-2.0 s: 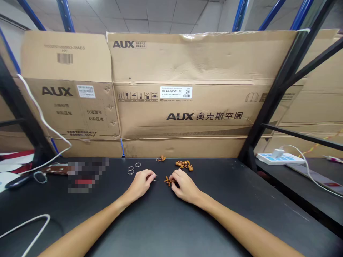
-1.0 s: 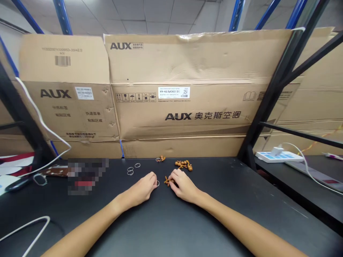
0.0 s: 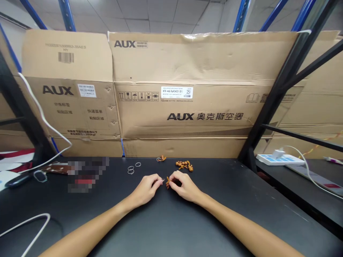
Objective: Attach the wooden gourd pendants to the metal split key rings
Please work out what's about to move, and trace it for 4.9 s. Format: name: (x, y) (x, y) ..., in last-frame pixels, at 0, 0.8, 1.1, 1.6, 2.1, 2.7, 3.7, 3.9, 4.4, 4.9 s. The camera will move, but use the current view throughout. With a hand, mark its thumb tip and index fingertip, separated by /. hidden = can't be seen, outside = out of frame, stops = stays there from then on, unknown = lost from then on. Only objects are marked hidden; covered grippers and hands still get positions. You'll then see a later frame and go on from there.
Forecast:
wooden gourd pendant: (168, 183) (167, 184) (166, 184) (166, 187) (165, 188) (165, 193) (166, 191) (166, 190) (167, 184) (168, 183)
left hand: (162, 179)/(163, 186) (163, 181)/(164, 189) (163, 181)/(164, 190) (164, 183)/(165, 191) (165, 182)/(165, 191) (164, 182)/(164, 192) (164, 182)/(164, 190) (164, 182)/(161, 191) stops
right hand: (171, 182)/(171, 185) (169, 183)/(170, 189) (167, 183)/(168, 189) (167, 185)/(168, 185) (167, 185)/(164, 188) (167, 187)/(166, 187) (168, 184)/(168, 186) (169, 184)/(165, 183) (168, 186)/(167, 185) (170, 185)/(169, 185)

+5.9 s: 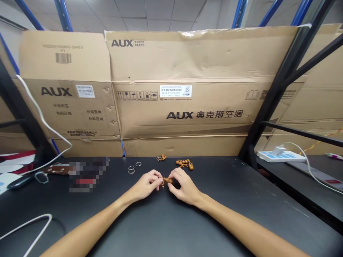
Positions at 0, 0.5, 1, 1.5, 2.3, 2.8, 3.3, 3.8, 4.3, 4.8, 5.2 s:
wooden gourd pendant: (168, 181) (168, 179) (159, 162) stops
metal split key ring: (138, 164) (138, 164) (138, 164) (138, 164) (153, 168) (158, 174) (159, 178) (159, 180) (161, 182) (159, 181) (158, 178)
wooden gourd pendant: hidden hidden hidden hidden (183, 163) (170, 175) (170, 178) (171, 179) (173, 180) (169, 181) (170, 181)
left hand: (163, 179)/(160, 191) (162, 180)/(161, 184) (163, 188)/(164, 176) (163, 187)/(164, 176) (156, 178)/(157, 173) (158, 181)/(162, 179) (159, 181)/(162, 181) (160, 181)/(158, 184) (159, 182)/(162, 185) (159, 182)/(159, 186) (157, 179)/(158, 183)
right hand: (171, 183)/(170, 183) (173, 179)/(171, 175) (167, 186)/(164, 174) (167, 186)/(164, 173) (172, 176)/(173, 166) (178, 175)/(170, 172) (168, 183)/(165, 178) (171, 181)/(168, 177) (176, 182)/(170, 177) (173, 180)/(168, 181) (171, 182)/(168, 179)

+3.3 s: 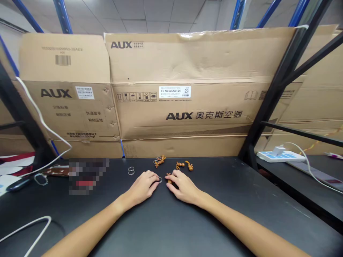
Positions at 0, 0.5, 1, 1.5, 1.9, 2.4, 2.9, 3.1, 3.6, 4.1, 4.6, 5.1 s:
left hand: (158, 182)/(162, 182) (160, 182)/(158, 185) (159, 183)/(162, 186) (159, 183)/(158, 187) (157, 180)/(158, 184) (161, 179)/(161, 184) (162, 181)/(163, 188) (162, 180)/(162, 188) (162, 182)/(163, 189) (163, 182)/(163, 190) stops
right hand: (168, 184)/(165, 179) (171, 182)/(168, 178) (175, 183)/(169, 178) (173, 181)/(168, 182) (171, 183)/(168, 180) stops

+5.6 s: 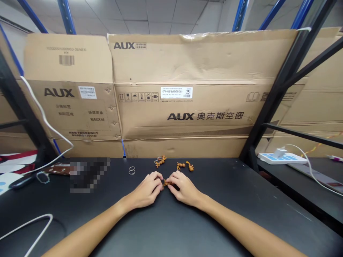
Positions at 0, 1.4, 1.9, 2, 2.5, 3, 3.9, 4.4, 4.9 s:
metal split key ring: (162, 183) (163, 185) (163, 182) (162, 180) (164, 166) stops
wooden gourd pendant: (167, 183) (167, 184) (169, 180) (168, 178) (164, 161) stops
metal split key ring: (132, 172) (132, 172) (132, 172) (132, 172) (132, 172) (132, 172) (132, 172) (131, 170) (147, 178)
wooden gourd pendant: (181, 165) (181, 165) (181, 165) (181, 165) (181, 165) (181, 165) (180, 164) (178, 166) (171, 171)
left hand: (162, 186)/(163, 192) (165, 191)/(161, 195) (162, 185)/(164, 187) (161, 185)/(162, 185) (162, 187)/(161, 176) (162, 187)/(161, 176) (160, 190)/(160, 179) (142, 182)/(138, 174) (147, 183)/(153, 179)
right hand: (170, 185)/(166, 185) (169, 186)/(165, 186) (171, 180)/(167, 176) (172, 180)/(170, 177) (168, 186)/(166, 176) (168, 186)/(167, 176) (176, 176)/(174, 170) (182, 171)/(178, 165) (175, 171)/(171, 170)

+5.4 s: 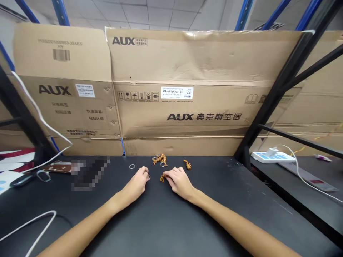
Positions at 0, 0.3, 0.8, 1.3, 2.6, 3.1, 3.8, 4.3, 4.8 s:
metal split key ring: (148, 176) (159, 172) (158, 173) (162, 175) hidden hidden (163, 177) stops
wooden gourd pendant: (163, 176) (166, 173) (167, 173) (166, 177) (166, 191) (167, 185) (167, 179) (168, 181) (167, 182)
left hand: (148, 176)/(149, 180) (158, 172)/(159, 176) (159, 170)/(160, 177) (161, 173)/(164, 175) (160, 175)/(163, 178) (161, 176)/(164, 180) (163, 177)/(166, 182) (165, 180)/(167, 182) (166, 182)/(166, 177)
right hand: (168, 176)/(163, 175) (169, 173)/(165, 169) (166, 175)/(165, 175) (167, 176)/(164, 176) (169, 194)/(162, 189) (167, 185)/(165, 186) (165, 178)/(167, 179) stops

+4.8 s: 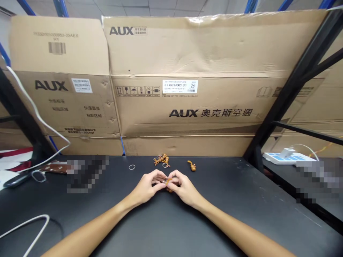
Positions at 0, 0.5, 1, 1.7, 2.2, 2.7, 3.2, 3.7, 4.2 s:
metal split key ring: (165, 181) (166, 183) (165, 185) hidden hidden hidden hidden (166, 184) (165, 173)
wooden gourd pendant: (169, 185) (172, 182) (170, 185) (170, 185) (169, 186) (169, 186) (169, 186) (170, 183) (168, 176)
left hand: (168, 185)/(168, 179) (165, 184)/(164, 189) (166, 187)/(165, 193) (167, 189)/(164, 193) (168, 189)/(163, 194) (167, 187)/(165, 192) (166, 187)/(165, 193) (167, 188)/(165, 192) (166, 189)/(164, 190)
right hand: (167, 183)/(170, 181) (169, 183)/(171, 185) (169, 186)/(168, 187) (170, 187)/(168, 189) (170, 187)/(169, 189) (170, 187)/(168, 189) (170, 187)/(168, 189) (170, 184)/(169, 186) (169, 187)/(171, 189)

